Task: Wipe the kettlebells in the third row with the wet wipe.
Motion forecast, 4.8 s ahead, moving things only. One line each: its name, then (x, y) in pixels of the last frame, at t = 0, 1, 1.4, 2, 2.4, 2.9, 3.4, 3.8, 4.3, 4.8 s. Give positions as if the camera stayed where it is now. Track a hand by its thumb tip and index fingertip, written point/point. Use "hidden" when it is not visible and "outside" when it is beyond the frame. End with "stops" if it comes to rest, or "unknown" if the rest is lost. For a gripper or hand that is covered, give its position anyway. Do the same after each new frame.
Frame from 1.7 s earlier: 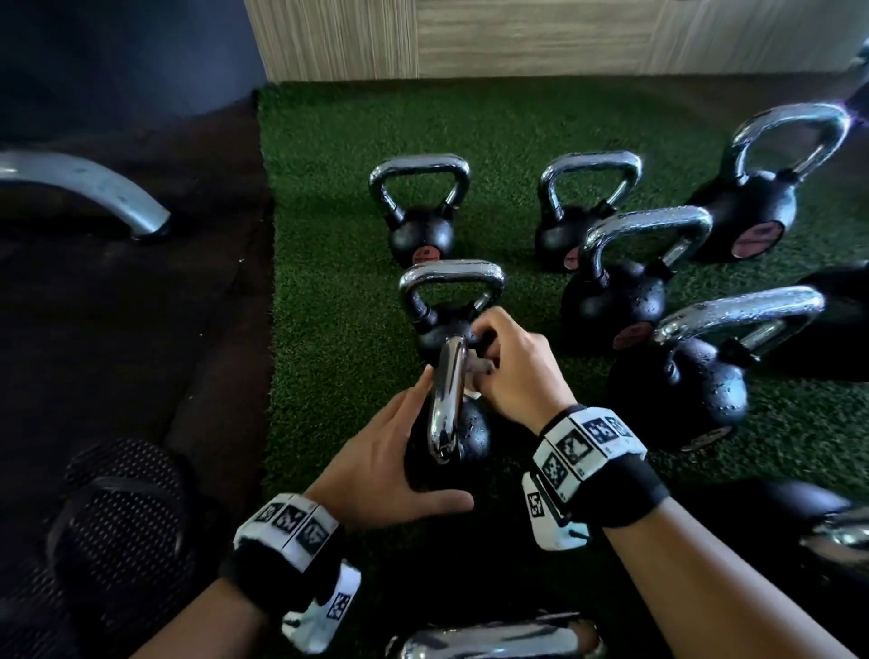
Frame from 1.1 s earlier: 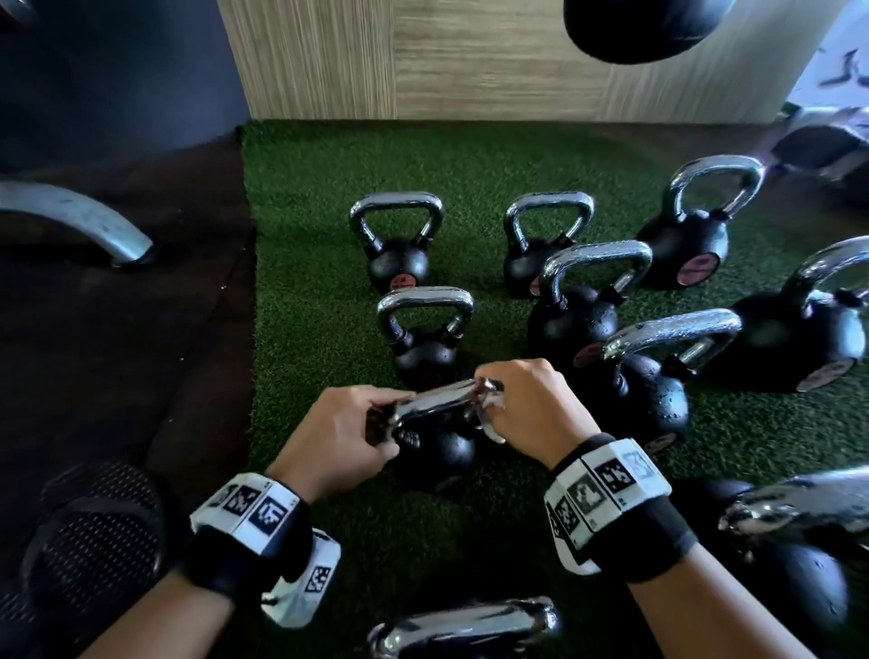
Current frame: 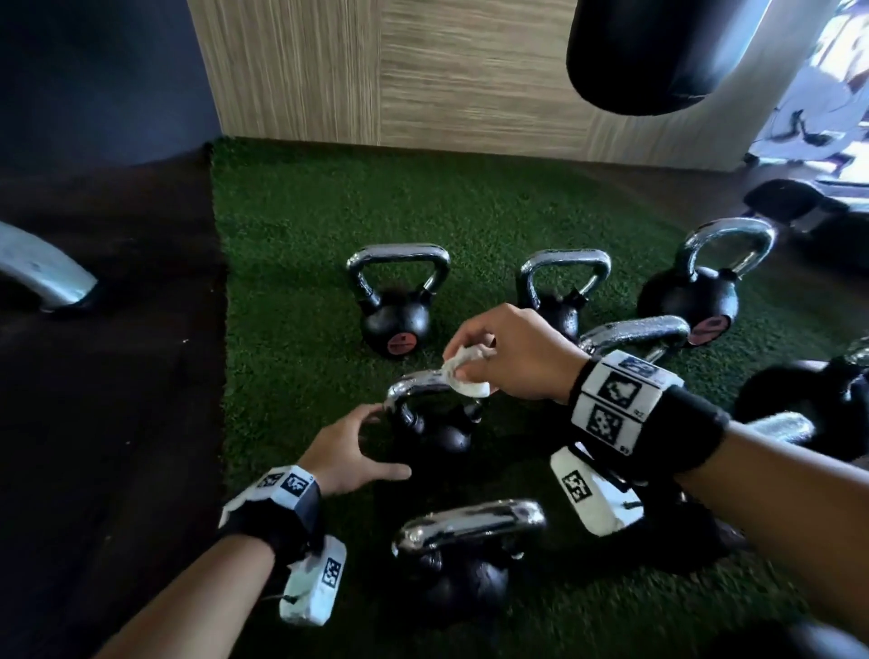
white wet wipe: (464, 371) (460, 365) (486, 376) (505, 394) (490, 425) (466, 316) (449, 328) (476, 370) (443, 365) (377, 394)
left hand: (409, 475)/(383, 409) (449, 450)/(426, 429) (452, 446)/(431, 427) (451, 449)/(433, 424) (452, 449)/(437, 409) (405, 299)/(411, 312) (438, 315)/(448, 315) (472, 364)/(468, 347) (433, 366)/(435, 369) (375, 406)/(378, 386)
right hand: (461, 369)/(448, 359) (452, 364)/(443, 354) (485, 372)/(474, 376) (507, 385)/(490, 387) (492, 421)/(485, 413) (469, 319)/(471, 295) (456, 344)/(459, 281) (481, 440)/(484, 415) (454, 435)/(460, 415) (455, 434)/(465, 412)

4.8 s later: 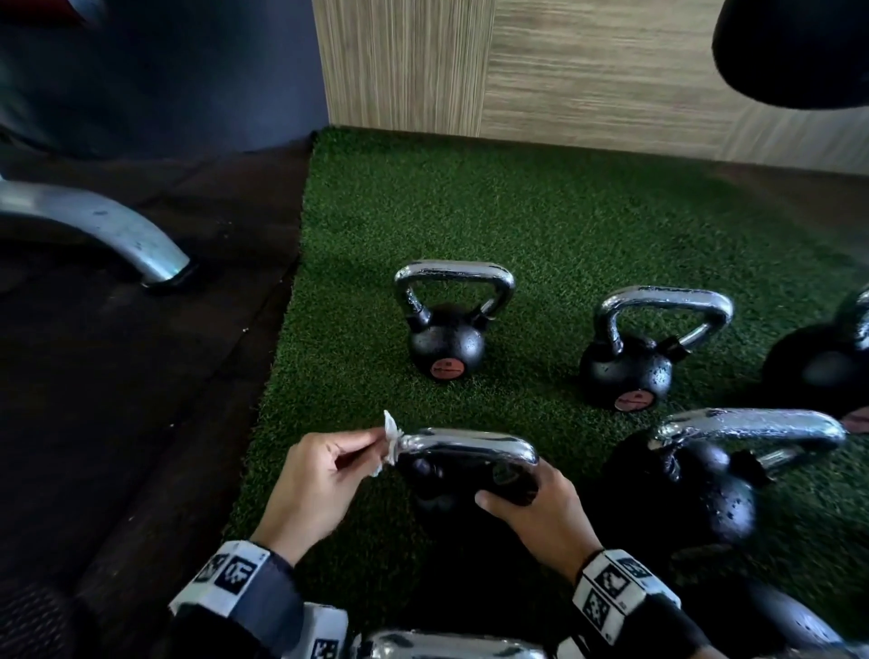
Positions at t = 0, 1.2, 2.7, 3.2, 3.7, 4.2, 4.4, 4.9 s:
white wet wipe: (390, 440) (433, 410) (449, 479) (444, 509) (418, 399) (444, 368) (466, 380) (470, 385)
black kettlebell with chrome handle: (462, 478) (459, 460) stops
left hand: (384, 453)/(393, 431) (439, 412)/(442, 408) (459, 494)/(451, 474) (461, 516)/(451, 500) (425, 404)/(407, 394) (446, 356)/(446, 374) (432, 402)/(440, 382) (494, 523)/(448, 403)
right hand: (480, 497)/(499, 470) (492, 531)/(478, 500) (453, 470)/(455, 449) (455, 465)/(457, 446) (474, 375)/(466, 355) (446, 387)/(445, 347) (476, 381)/(474, 362) (460, 424)/(460, 417)

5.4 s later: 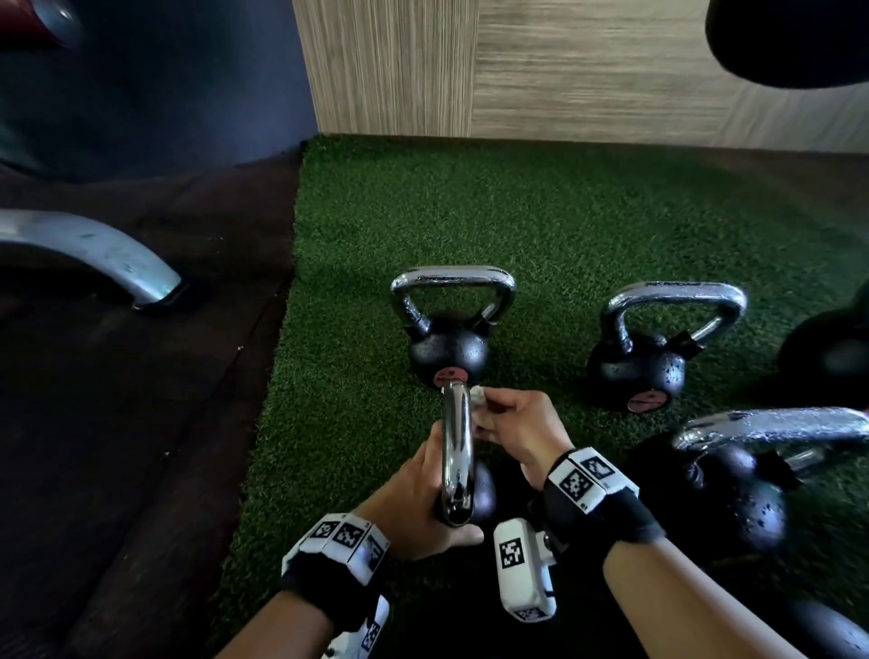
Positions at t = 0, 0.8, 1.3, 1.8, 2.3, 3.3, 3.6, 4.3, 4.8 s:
white wet wipe: (478, 399) (449, 408) (449, 472) (449, 483) (422, 425) (474, 410) (480, 411) (485, 418) (521, 430)
black kettlebell with chrome handle: (460, 466) (450, 448) (442, 441) (448, 448) (451, 458) (456, 463) (456, 463) (455, 476) (464, 475)
left hand: (484, 537)/(458, 426) (467, 513)/(462, 486) (461, 507)/(472, 464) (460, 527)/(465, 483) (464, 537)/(465, 444) (460, 544)/(465, 422) (460, 549)/(457, 427) (490, 567)/(454, 430) (428, 499)/(411, 461)
right hand: (472, 410)/(467, 394) (447, 437)/(454, 412) (444, 482)/(453, 457) (450, 475)/(428, 469) (452, 452)/(433, 444) (465, 417)/(480, 414) (483, 419)/(490, 423) (491, 431)/(444, 387) (524, 448)/(513, 439)

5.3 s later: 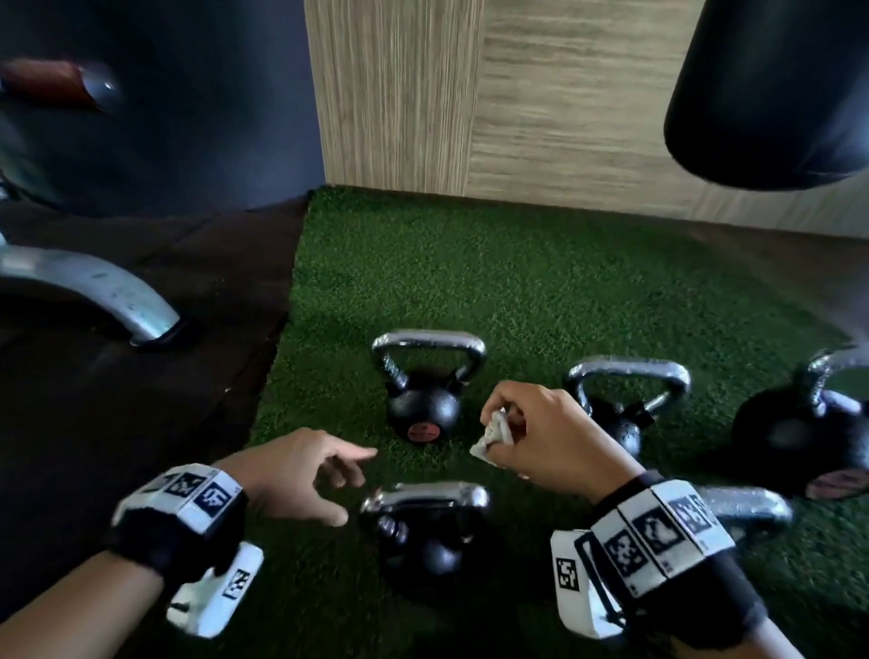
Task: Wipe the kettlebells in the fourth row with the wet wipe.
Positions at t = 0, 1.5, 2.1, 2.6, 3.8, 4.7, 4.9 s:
white wet wipe: (493, 436) (440, 330) (474, 335) (488, 366) (435, 315) (402, 327) (379, 332)
left hand: (346, 519)/(380, 449) (459, 418)/(446, 364) (462, 418)/(449, 361) (462, 422)/(449, 362) (431, 307)/(440, 300) (395, 337)/(406, 328) (378, 340)/(386, 324)
right hand: (484, 451)/(486, 428) (437, 329)/(428, 321) (492, 342)/(477, 344) (486, 371)/(485, 360) (438, 314)/(457, 262) (440, 384)/(455, 377) (442, 387)/(457, 378)

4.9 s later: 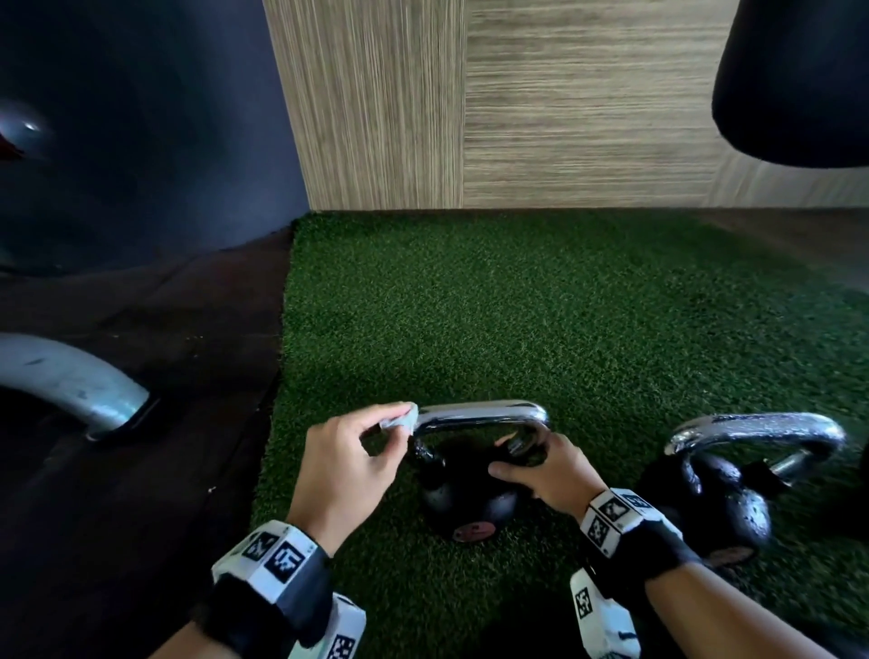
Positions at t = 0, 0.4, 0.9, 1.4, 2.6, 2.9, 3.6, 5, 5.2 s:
white wet wipe: (402, 419) (396, 450) hidden hidden (468, 405) (459, 431) (444, 489) (498, 417) (493, 414)
black kettlebell with chrome handle: (472, 472) (472, 472) (469, 471) (471, 458) (473, 458) (474, 458) (477, 459) (485, 458) (488, 455)
left hand: (401, 431)/(410, 407) (401, 461)/(395, 443) (418, 439)/(410, 442) (466, 400)/(466, 397) (456, 409)/(469, 394) (460, 431)/(465, 417) (451, 512)/(450, 486) (473, 543)/(487, 430) (500, 538)/(489, 435)
right hand: (489, 472)/(504, 453) (491, 471)/(507, 447) (511, 498)/(526, 480) (496, 478)/(500, 470) (479, 478)/(478, 451) (477, 480)/(480, 453) (479, 482)/(482, 450) (493, 415)/(502, 418) (486, 416)/(491, 413)

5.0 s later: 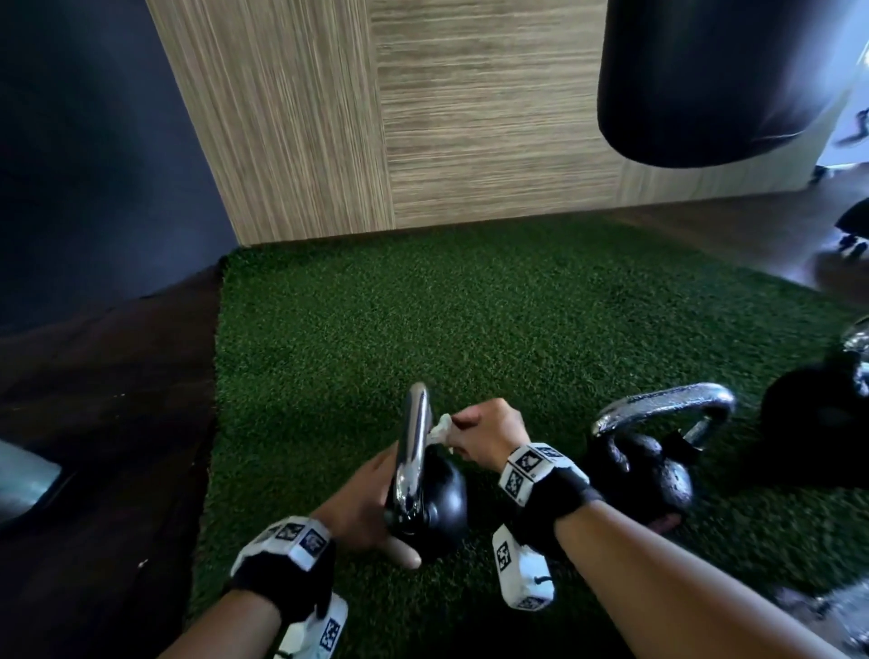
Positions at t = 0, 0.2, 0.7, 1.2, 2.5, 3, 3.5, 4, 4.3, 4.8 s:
white wet wipe: (440, 431) (435, 429) (434, 394) (425, 388) (406, 501) (426, 513) (385, 453) (388, 439) (395, 412) (401, 403)
left hand: (427, 563)/(430, 445) (453, 552)/(433, 451) (451, 539)/(431, 454) (448, 535)/(432, 451) (440, 519)/(444, 489) (441, 545)/(436, 478) (442, 542)/(429, 450) (441, 545)/(429, 461) (440, 546)/(419, 452) (441, 547)/(417, 448)
right hand: (435, 430)/(444, 431) (428, 432)/(433, 428) (430, 396)/(427, 396) (428, 405)/(419, 385) (412, 492)/(416, 472) (431, 496)/(406, 491) (409, 472)/(394, 462) (408, 438)/(422, 429) (420, 413)/(432, 412) (435, 400)/(436, 407)

